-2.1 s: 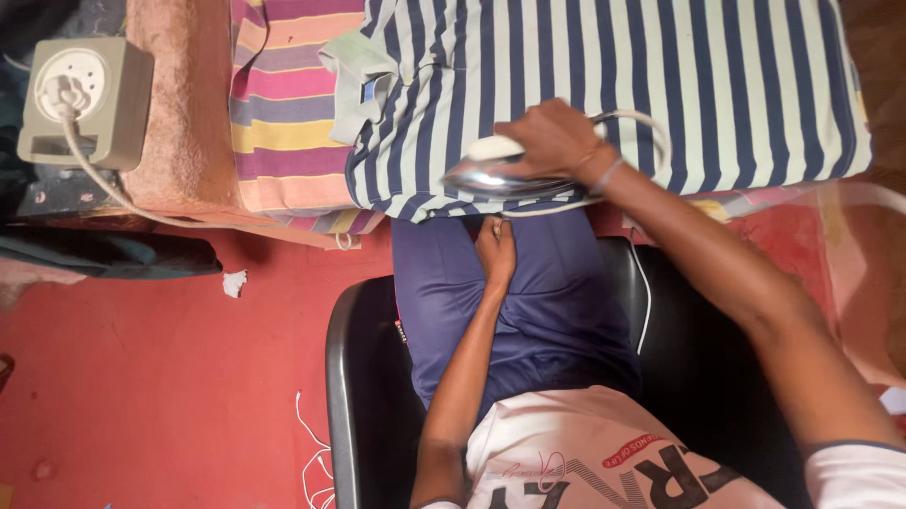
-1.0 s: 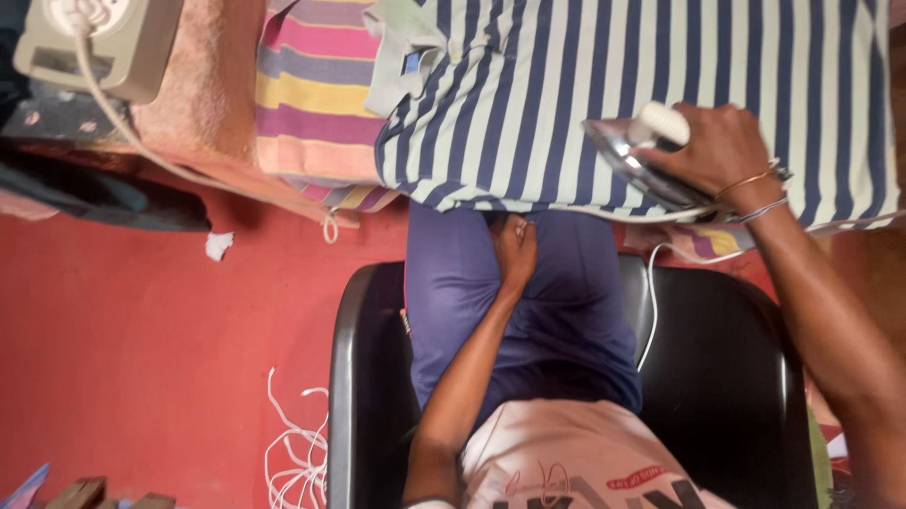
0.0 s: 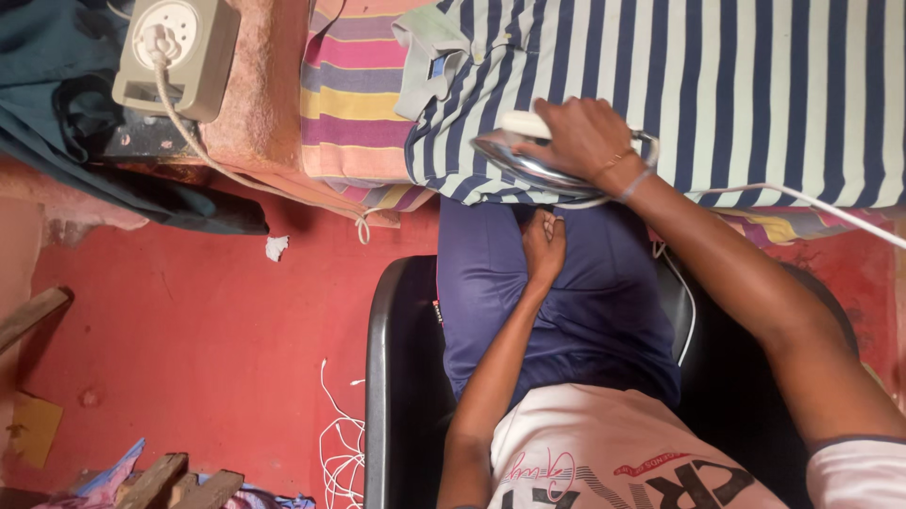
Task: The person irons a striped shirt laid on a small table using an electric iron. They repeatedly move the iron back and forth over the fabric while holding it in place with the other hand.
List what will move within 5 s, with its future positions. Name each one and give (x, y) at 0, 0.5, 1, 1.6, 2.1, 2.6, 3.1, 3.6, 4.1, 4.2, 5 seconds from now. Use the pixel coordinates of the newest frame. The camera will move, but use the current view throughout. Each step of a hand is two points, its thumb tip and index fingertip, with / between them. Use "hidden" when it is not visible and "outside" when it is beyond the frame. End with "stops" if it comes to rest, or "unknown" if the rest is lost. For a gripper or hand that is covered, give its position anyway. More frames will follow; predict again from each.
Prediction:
chrome electric iron with white handle: (545, 156) (712, 109) (832, 59) (829, 112) (823, 41) (806, 44) (814, 110) (807, 78) (797, 37) (796, 38) (682, 144)
right hand: (514, 148)/(546, 120) (703, 83)/(744, 81) (842, 22)/(877, 40) (830, 77)/(875, 87) (834, 4)/(884, 6) (807, 13)/(862, 8) (811, 82)/(864, 84) (812, 46)/(860, 44) outside (800, 4)/outside (658, 125)/(691, 106)

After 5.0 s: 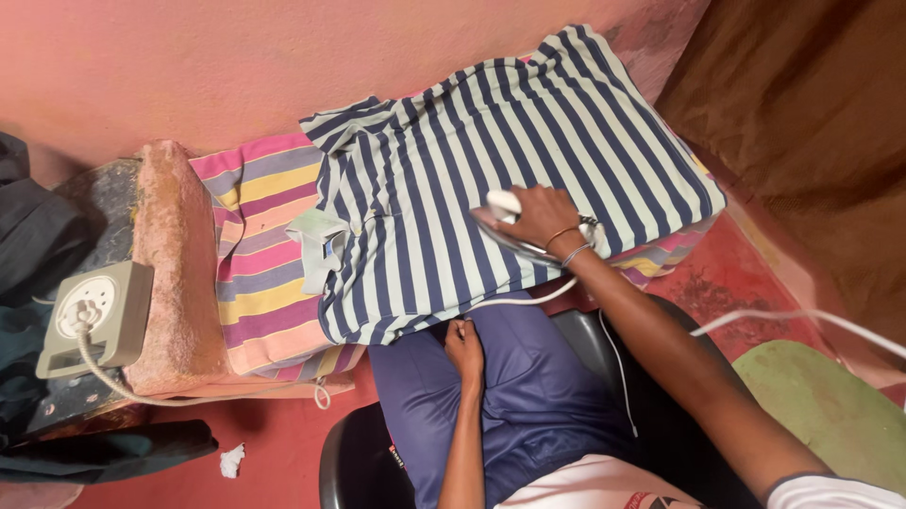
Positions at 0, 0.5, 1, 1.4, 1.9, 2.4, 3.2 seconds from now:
chrome electric iron with white handle: (521, 230) (425, 273) (413, 262) (510, 249) (443, 261) (392, 266) (540, 233)
right hand: (496, 225)/(513, 204) (407, 278)/(415, 255) (390, 274)/(398, 248) (484, 254)/(501, 227) (415, 269)/(432, 238) (371, 277)/(382, 239) (520, 238)/(540, 214)

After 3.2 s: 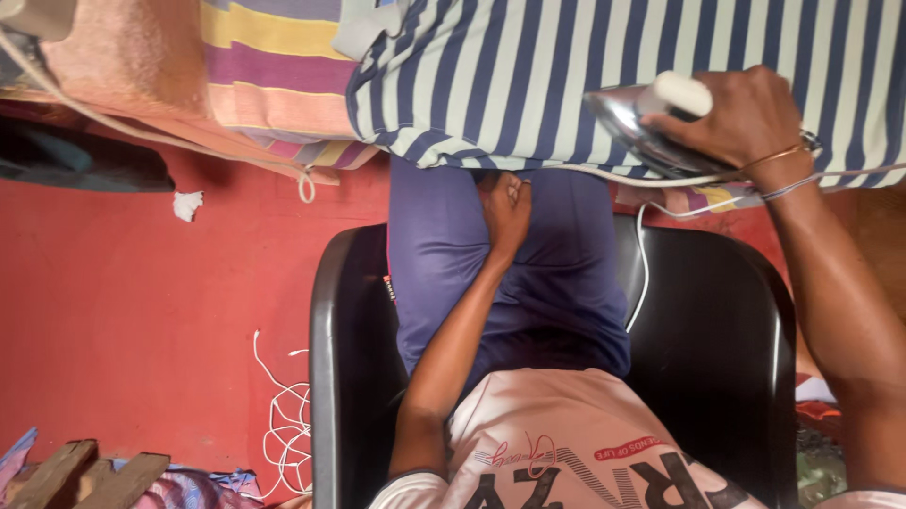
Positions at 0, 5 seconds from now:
chrome electric iron with white handle: (677, 127) (771, 35)
left hand: (527, 181)/(522, 192) (506, 195)/(506, 204)
right hand: (650, 122)/(689, 99) (763, 15)/(815, 9)

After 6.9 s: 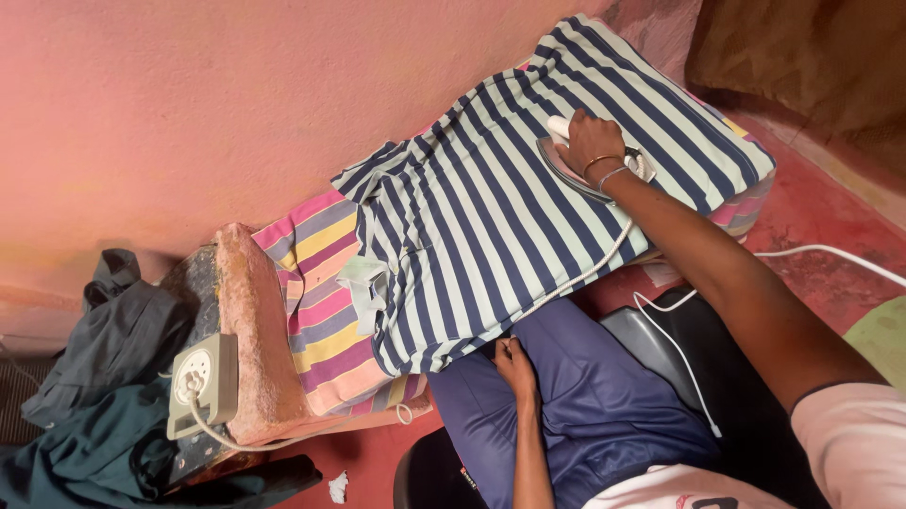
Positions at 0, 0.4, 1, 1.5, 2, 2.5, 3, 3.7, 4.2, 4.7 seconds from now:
chrome electric iron with white handle: (575, 160) (575, 160) (607, 182) (608, 194) (570, 157) (572, 152) (589, 184) (574, 177) (549, 188) (440, 290)
right hand: (557, 149)/(584, 129) (556, 151)/(584, 132) (581, 170)/(612, 147) (584, 184)/(618, 158) (552, 149)/(579, 125) (551, 143)/(577, 121) (563, 174)/(593, 149) (551, 168)/(579, 143) (534, 196)/(540, 168) (427, 306)/(425, 273)

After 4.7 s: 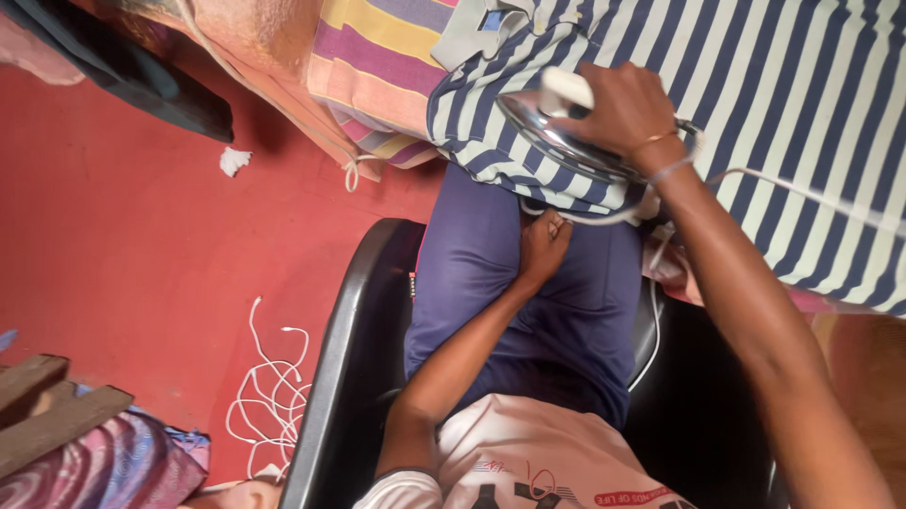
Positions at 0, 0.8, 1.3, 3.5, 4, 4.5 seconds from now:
chrome electric iron with white handle: (578, 124) (668, 173) (576, 140) hidden (856, 219) (850, 202)
left hand: (568, 221)/(561, 232) (575, 222)/(565, 229) (570, 223)/(559, 235) (562, 239)/(554, 251) (564, 238)/(556, 251) (552, 240)/(546, 255)
right hand: (549, 126)/(582, 89) (648, 156)/(686, 147) (543, 121)/(582, 103) unknown

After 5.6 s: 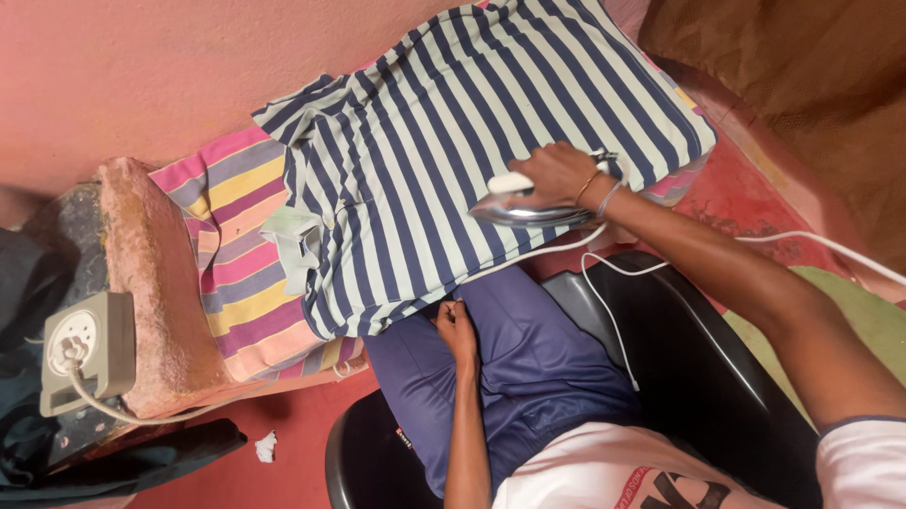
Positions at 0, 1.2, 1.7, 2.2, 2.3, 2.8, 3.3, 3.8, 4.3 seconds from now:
chrome electric iron with white handle: (529, 201) (497, 216) (377, 277) (384, 280) (395, 278) (395, 260) (351, 267) (410, 245) (529, 124)
left hand: (459, 301)/(463, 312) (467, 284)/(468, 296) (455, 286)/(459, 297) stops
right hand: (504, 204)/(518, 175) (474, 227)/(492, 189) (351, 288)/(369, 250) (354, 285)/(380, 250) (368, 281)/(393, 247) (366, 265)/(383, 231) (328, 275)/(339, 234) (378, 253)/(395, 218) (504, 119)/(532, 91)

